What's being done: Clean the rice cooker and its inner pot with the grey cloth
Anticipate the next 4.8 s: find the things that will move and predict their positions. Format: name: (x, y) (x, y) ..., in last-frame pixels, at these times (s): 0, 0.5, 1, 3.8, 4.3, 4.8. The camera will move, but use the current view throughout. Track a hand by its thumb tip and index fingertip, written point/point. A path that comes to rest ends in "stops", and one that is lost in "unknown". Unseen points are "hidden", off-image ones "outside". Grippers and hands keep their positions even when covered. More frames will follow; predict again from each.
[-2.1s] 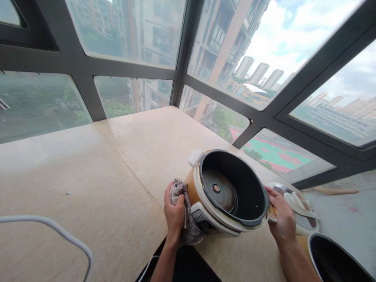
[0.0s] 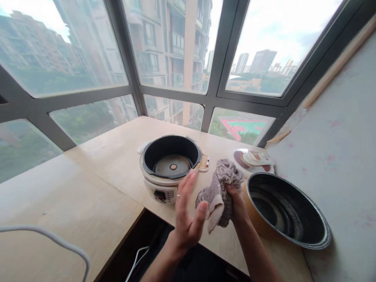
grey cloth: (219, 193) (213, 198) (205, 203) (177, 203) (176, 197) (206, 177)
left hand: (201, 204)/(192, 177) (149, 160)/(148, 158) (153, 150)/(155, 147) unknown

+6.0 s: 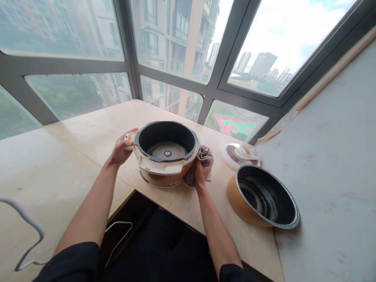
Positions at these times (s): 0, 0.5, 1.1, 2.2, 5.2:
gold and white rice cooker body: (167, 153) (165, 154) (167, 149) (164, 154) (149, 155)
grey cloth: (200, 164) (175, 182) (162, 186) (208, 194) (176, 184)
left hand: (133, 142)/(137, 131) (129, 139)/(136, 128) (130, 139)/(134, 130) (130, 139)/(133, 135) (110, 144)/(116, 135)
right hand: (198, 158)/(206, 154) (173, 186)/(181, 172) (124, 172)/(122, 170) (200, 181)/(181, 172) (178, 174)/(186, 166)

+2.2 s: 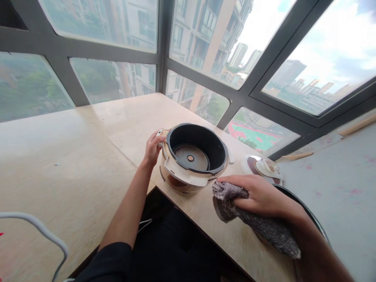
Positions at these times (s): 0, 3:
gold and white rice cooker body: (193, 157) (178, 156)
grey cloth: (250, 215) (201, 191)
left hand: (164, 137)/(165, 132) (146, 139)/(151, 130)
right hand: (238, 197)/(216, 183) (203, 180)/(214, 174)

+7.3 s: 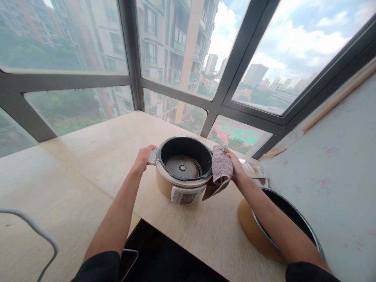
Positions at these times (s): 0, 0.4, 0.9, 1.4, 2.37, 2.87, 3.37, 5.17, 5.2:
gold and white rice cooker body: (184, 168) (186, 169) (188, 167) (187, 169) (185, 169) (184, 169) (184, 166) (182, 161) (182, 161)
grey cloth: hidden (225, 180) (166, 205) (167, 209) (202, 218) (216, 203) (224, 193) (233, 231) (235, 233)

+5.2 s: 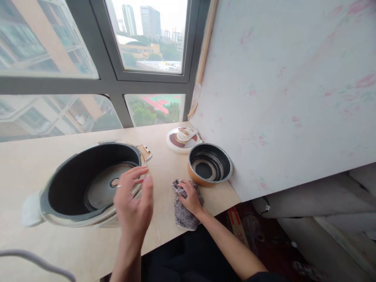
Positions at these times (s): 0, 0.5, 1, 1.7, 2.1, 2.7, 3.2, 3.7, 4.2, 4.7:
grey cloth: (186, 207) (213, 212) (229, 211) (216, 183) stops
gold inner pot with black lining: (210, 165) (210, 165) (210, 164) (197, 164) (202, 169) (194, 155) (112, 143) (99, 157) (111, 164) (118, 169)
right hand: (181, 194)/(177, 185) (203, 205)/(197, 198) (216, 199)/(211, 194) (214, 167)/(213, 164) (230, 153)/(219, 149) (232, 137)/(211, 132) (152, 114)/(126, 113) (120, 129)/(107, 132) (118, 146)/(122, 149) (129, 151)/(137, 156)

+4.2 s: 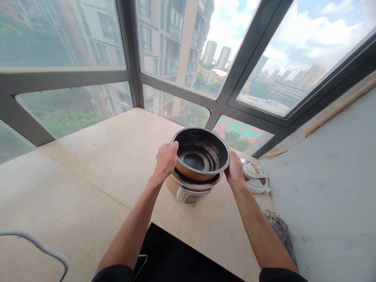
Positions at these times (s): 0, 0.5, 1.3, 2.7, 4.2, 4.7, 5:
gold and white rice cooker body: (192, 185) (192, 185) (192, 185) (192, 174) hidden hidden hidden
gold inner pot with black lining: (200, 155) (197, 160) (195, 161) (194, 160) (190, 166) stops
white and maroon cooker lid: (254, 176) (254, 176) (254, 176) (254, 176) (246, 174) (246, 174) (254, 170)
left hand: (175, 142)/(178, 148) (172, 152)/(170, 147) (173, 155)/(167, 145) (165, 158)/(161, 152) unknown
right hand: (226, 149)/(224, 152) (223, 155)/(224, 162) (221, 161)/(219, 153) (227, 166)/(225, 170) (248, 165)/(251, 163) (249, 165)/(250, 162) (260, 160)/(261, 157)

